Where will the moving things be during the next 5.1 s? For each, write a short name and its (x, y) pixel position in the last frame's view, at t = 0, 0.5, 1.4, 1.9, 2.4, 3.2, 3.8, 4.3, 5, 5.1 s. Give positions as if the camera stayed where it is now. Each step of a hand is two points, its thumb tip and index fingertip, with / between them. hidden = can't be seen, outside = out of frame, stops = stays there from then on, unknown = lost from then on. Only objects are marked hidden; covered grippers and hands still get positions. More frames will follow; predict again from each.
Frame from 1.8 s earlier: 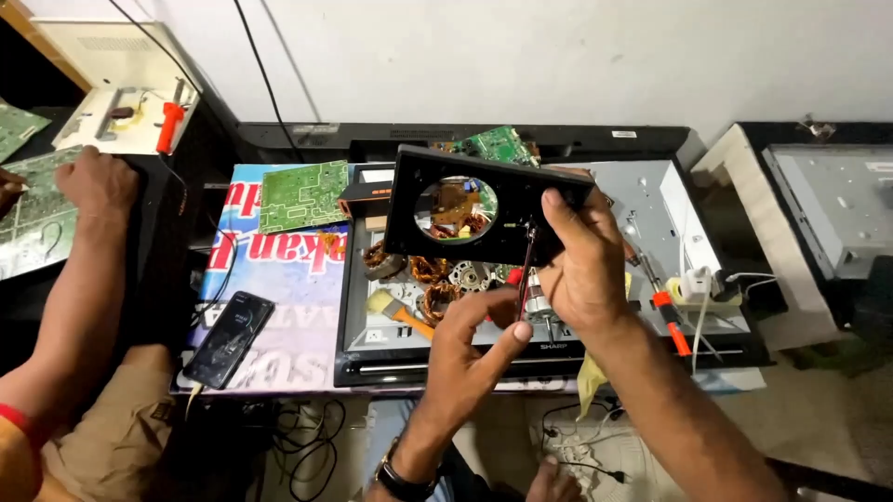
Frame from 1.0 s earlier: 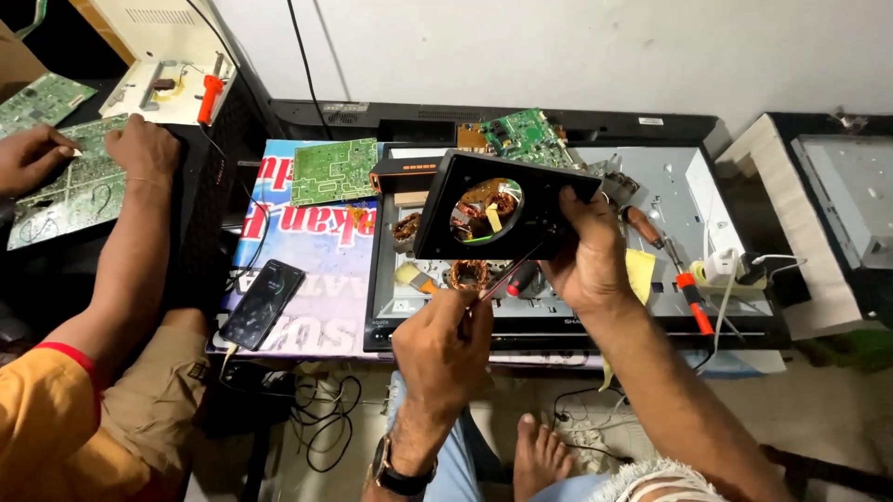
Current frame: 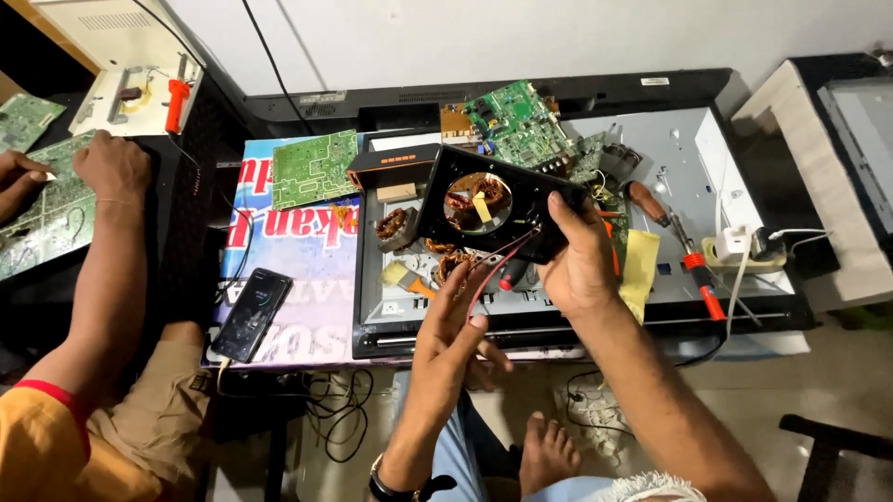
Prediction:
black plastic casing with round hole and red-black wires: (498, 206) (532, 206) (514, 257) (506, 265) (463, 247) (383, 249) (396, 257) (400, 262) (412, 259) (412, 255)
left hand: (481, 320)/(464, 261) (455, 308)/(415, 259) (418, 278)/(371, 235) (422, 287)/(401, 251) (346, 278)/(428, 300) (360, 291)/(361, 260) (388, 296)/(379, 262) (397, 301)/(385, 266) (417, 296)/(397, 270) (418, 295)/(398, 270)
right hand: (554, 202)/(552, 190) (581, 207)/(578, 194) (546, 232)/(552, 218) (544, 233)/(553, 226) (510, 225)/(511, 217) (513, 381)/(485, 380) (504, 470)/(474, 474) outside (442, 300)/(441, 279) (443, 298)/(440, 283)

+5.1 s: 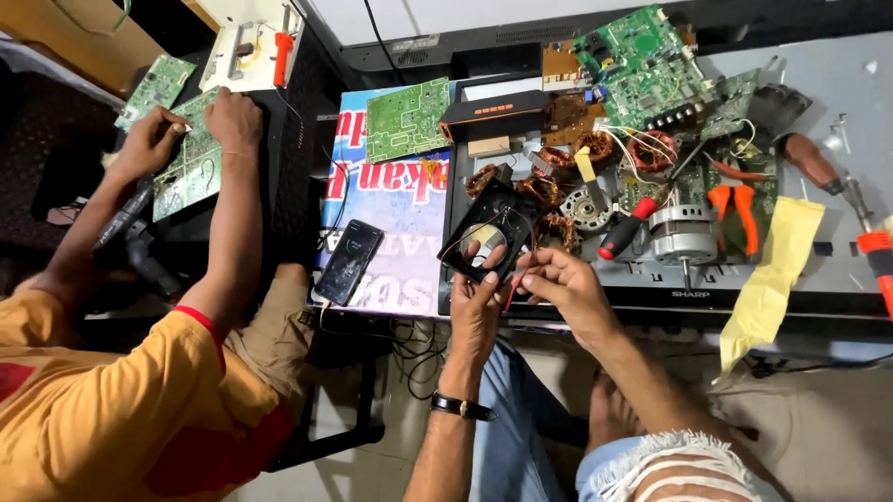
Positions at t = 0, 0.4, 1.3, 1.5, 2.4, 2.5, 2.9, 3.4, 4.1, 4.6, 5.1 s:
black plastic casing with round hole and red-black wires: (490, 231) (494, 231) (512, 235) (513, 234) (521, 225) (518, 224) (521, 230) (514, 235) (513, 241) (514, 236) (521, 221)
left hand: (495, 276)/(474, 246) (475, 272)/(467, 253) (492, 283)/(504, 295) (496, 293)/(508, 300) (480, 242)/(462, 227) (496, 241)/(476, 211) (506, 227)/(503, 220) (489, 231)/(496, 225) (501, 229)/(499, 247) (494, 223)/(494, 254) (493, 219)/(505, 248)
right hand: (523, 279)/(520, 261) (560, 267)/(548, 265) (567, 265)/(549, 252) (568, 264)/(551, 250) (574, 272)/(554, 251) (576, 272)/(553, 255) (566, 278)/(544, 266) (568, 275)/(547, 260) (566, 277)/(545, 263) (567, 276)/(546, 262) (552, 287)/(534, 277)

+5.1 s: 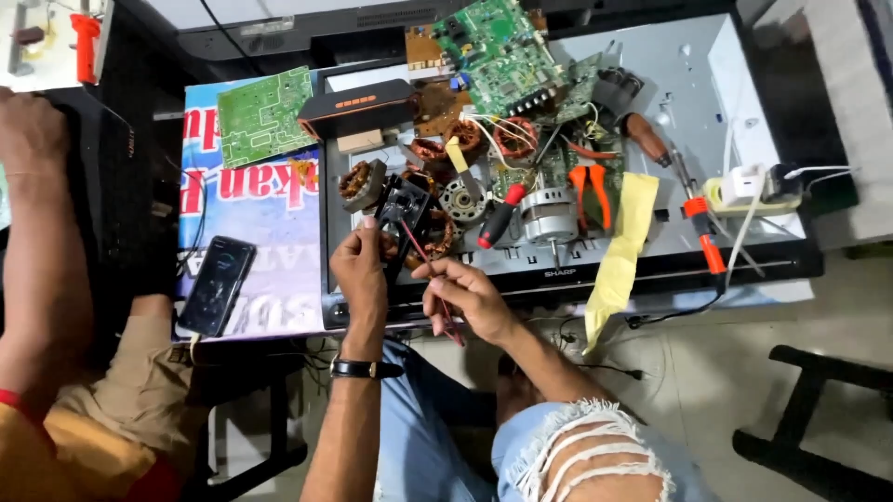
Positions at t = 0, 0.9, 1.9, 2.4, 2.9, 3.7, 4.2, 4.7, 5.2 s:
black plastic casing with round hole and red-black wires: (398, 218) (397, 211) (378, 223) (379, 222) (388, 219) (401, 215) (398, 215) (390, 220) (394, 227)
wire cutters with worn orange handles: (585, 149) (585, 149) (579, 147) (585, 158) (506, 230) (522, 231) (510, 244) (501, 254) (479, 263)
left hand: (367, 217)/(385, 246) (397, 235)/(399, 248) (386, 242)/(389, 252) (384, 240)/(391, 252) (390, 241)/(397, 252) (402, 240)/(405, 249) (397, 240)/(398, 251) (394, 229)/(374, 229) (387, 239)/(378, 244)
right hand: (435, 281)/(418, 273) (581, 183)/(581, 162) (588, 154)/(577, 143) (598, 135)/(583, 136) (517, 185)/(507, 191) (546, 278)/(522, 159) (518, 249)/(464, 236) (504, 250)/(460, 248) (477, 265)/(443, 264)

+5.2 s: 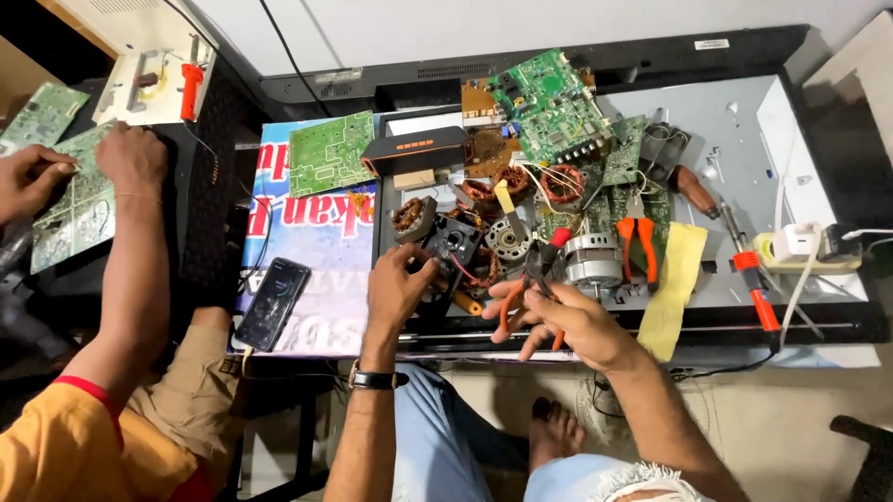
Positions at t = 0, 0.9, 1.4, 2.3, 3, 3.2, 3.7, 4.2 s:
black plastic casing with round hole and red-black wires: (446, 254) (467, 275) (473, 280) (473, 273) (473, 276) (469, 275) (455, 259) (463, 263)
wire cutters with worn orange handles: (530, 290) (497, 311) (496, 309) (493, 302) (491, 305) (498, 312) (513, 300) (521, 298)
left hand: (439, 264)/(430, 269) (456, 288)/(455, 292) (464, 295)/(462, 298) (463, 291)/(461, 294) (458, 284)/(456, 288) (452, 279)/(453, 286) (434, 253)/(440, 263) (423, 263)/(429, 270)
right hand: (529, 291)/(494, 289) (490, 310)/(491, 328) (488, 313)/(500, 341) (478, 300)/(488, 337) (477, 303)/(492, 344) (484, 312)/(491, 340) (504, 299)/(491, 309) (500, 306)/(494, 298)

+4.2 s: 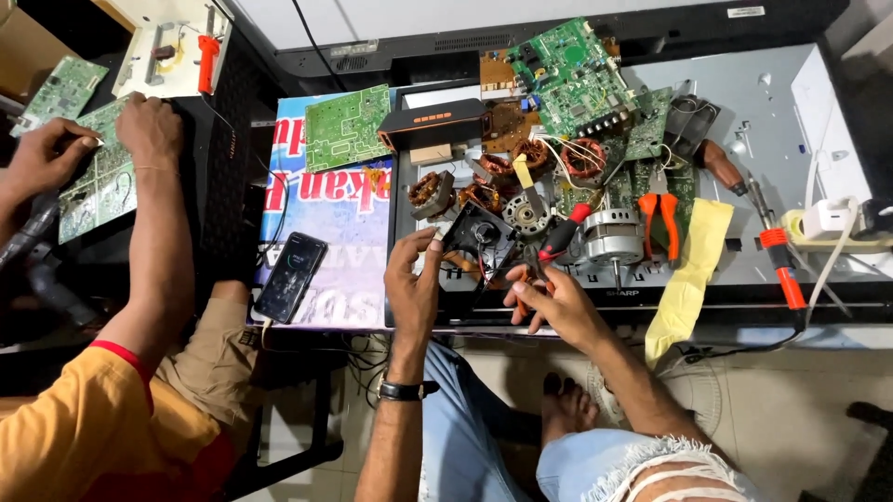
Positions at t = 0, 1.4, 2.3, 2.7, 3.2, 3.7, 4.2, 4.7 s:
wire cutters with worn orange handles: (536, 276) (555, 246) (553, 266) (502, 315) (505, 317) (505, 317) (509, 318) (515, 320)
left hand: (437, 241)/(443, 248) (234, 357)/(248, 350) (424, 351)/(438, 340) (477, 331)/(481, 325) (476, 329)/(479, 319) (478, 326)/(485, 324) (480, 325)/(483, 330) (491, 326)/(496, 328)
right hand: (515, 285)/(509, 277) (552, 226)/(544, 230) (541, 286)/(525, 285) (520, 326)/(478, 301) (501, 326)/(482, 301) (497, 323)/(490, 304) (506, 325)/(493, 307) (516, 329)/(504, 318)

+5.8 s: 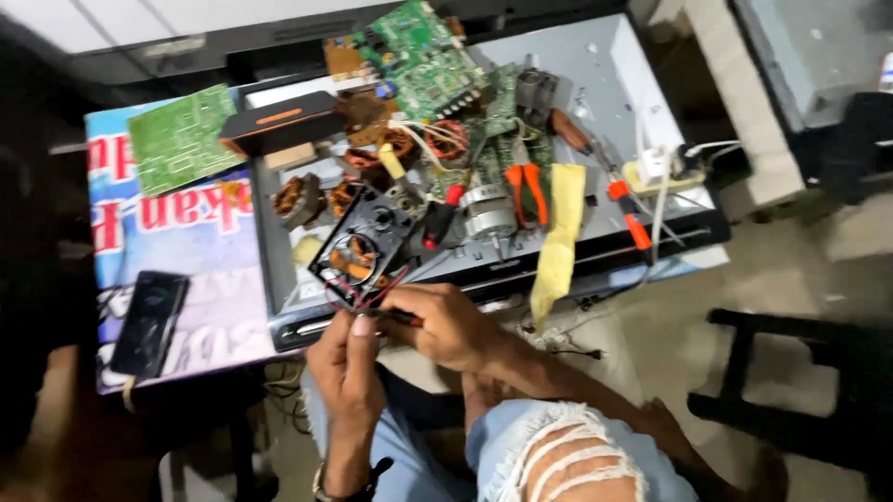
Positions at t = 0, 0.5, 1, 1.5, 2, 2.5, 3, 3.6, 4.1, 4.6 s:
wire cutters with worn orange handles: (398, 317) (402, 314) (400, 321) (414, 286) (403, 318) (402, 317) (397, 246) (397, 244) (393, 250) (391, 249)
left hand: (362, 326)/(371, 353) (367, 323)/(378, 336) (370, 327)/(379, 366) (360, 328)/(381, 341) (370, 331)/(381, 330) (367, 327)/(379, 330) (342, 260)/(357, 260) (348, 247)/(366, 242) (343, 246)/(365, 253) (347, 247)/(368, 254)
right hand: (380, 330)/(381, 318) (386, 315)/(387, 316) (376, 326)/(384, 327) (401, 288)/(388, 288) (386, 320)/(370, 303) (386, 320)/(372, 309) (380, 251)/(379, 240) (383, 247)/(383, 248) (381, 253)/(371, 242) (382, 252)/(377, 242)

